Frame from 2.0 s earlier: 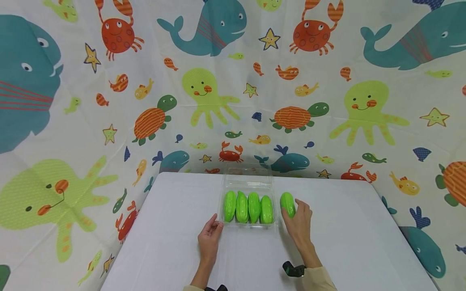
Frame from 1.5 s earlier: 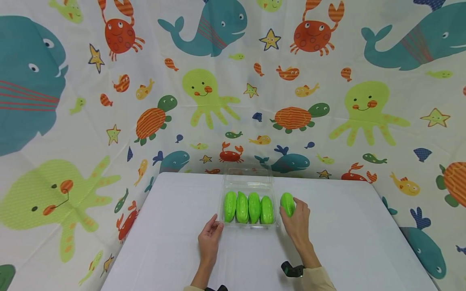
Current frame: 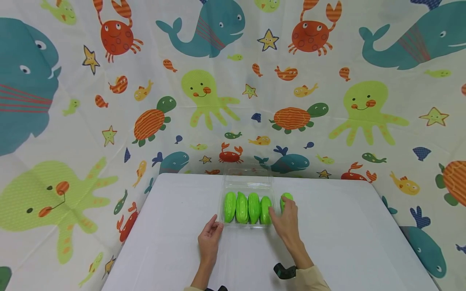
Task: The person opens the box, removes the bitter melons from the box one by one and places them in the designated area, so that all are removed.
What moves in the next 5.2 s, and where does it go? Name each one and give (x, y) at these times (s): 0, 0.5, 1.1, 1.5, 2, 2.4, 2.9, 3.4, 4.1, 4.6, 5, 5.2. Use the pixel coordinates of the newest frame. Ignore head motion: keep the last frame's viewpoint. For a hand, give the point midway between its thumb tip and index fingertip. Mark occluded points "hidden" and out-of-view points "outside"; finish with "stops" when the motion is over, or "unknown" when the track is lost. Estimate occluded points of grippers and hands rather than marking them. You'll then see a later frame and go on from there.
right hand: (270, 204) (265, 204) (258, 206) (255, 207) (251, 207) stops

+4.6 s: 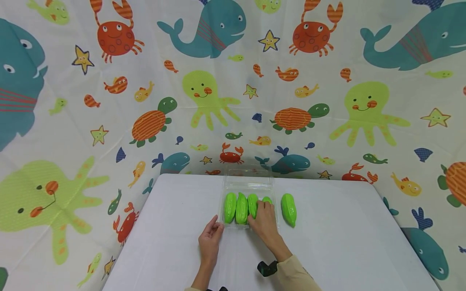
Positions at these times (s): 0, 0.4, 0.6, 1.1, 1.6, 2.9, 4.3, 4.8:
green bitter melon: (253, 208) (253, 209) (254, 208) (254, 207) (255, 205) (257, 204) (265, 201) (270, 200)
right hand: (249, 211) (250, 210) (250, 210) (250, 209) (250, 209) (253, 209) (261, 207) (267, 205)

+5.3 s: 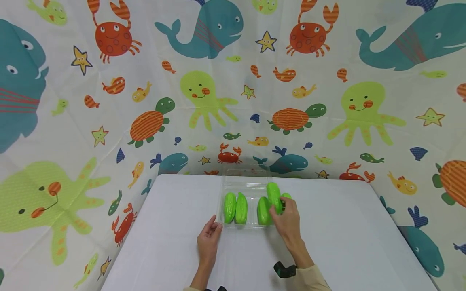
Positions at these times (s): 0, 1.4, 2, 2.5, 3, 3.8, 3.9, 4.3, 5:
green bitter melon: (275, 198) (294, 198) (300, 200) (302, 204) (303, 207) stops
right hand: (271, 204) (292, 204) (297, 206) (299, 209) (300, 213) stops

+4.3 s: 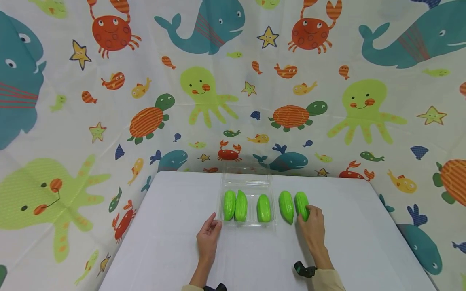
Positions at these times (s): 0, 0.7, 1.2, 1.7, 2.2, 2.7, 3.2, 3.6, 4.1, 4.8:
right hand: (299, 213) (299, 211) (299, 209) (298, 205) (296, 204) (291, 201) (285, 201) (279, 201) (271, 201) (261, 203)

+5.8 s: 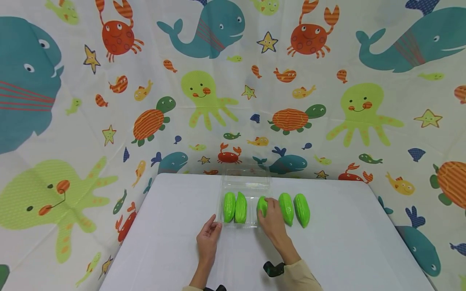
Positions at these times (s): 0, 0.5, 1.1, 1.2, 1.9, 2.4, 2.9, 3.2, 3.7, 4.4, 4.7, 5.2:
right hand: (257, 205) (255, 206) (254, 208) (254, 208) (255, 214) (256, 215) (255, 215) (254, 214) (253, 215) (254, 213) stops

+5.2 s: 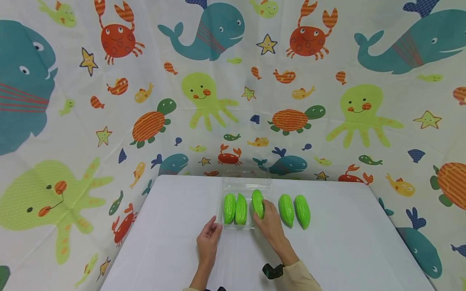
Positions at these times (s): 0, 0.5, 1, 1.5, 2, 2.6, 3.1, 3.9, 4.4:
green bitter melon: (258, 204) (260, 202) (264, 201) (269, 200) (276, 198) (284, 198) (292, 197) (304, 197) (312, 200)
right hand: (253, 209) (255, 207) (258, 206) (264, 204) (270, 202) (280, 202) (288, 201) (300, 201) (308, 203)

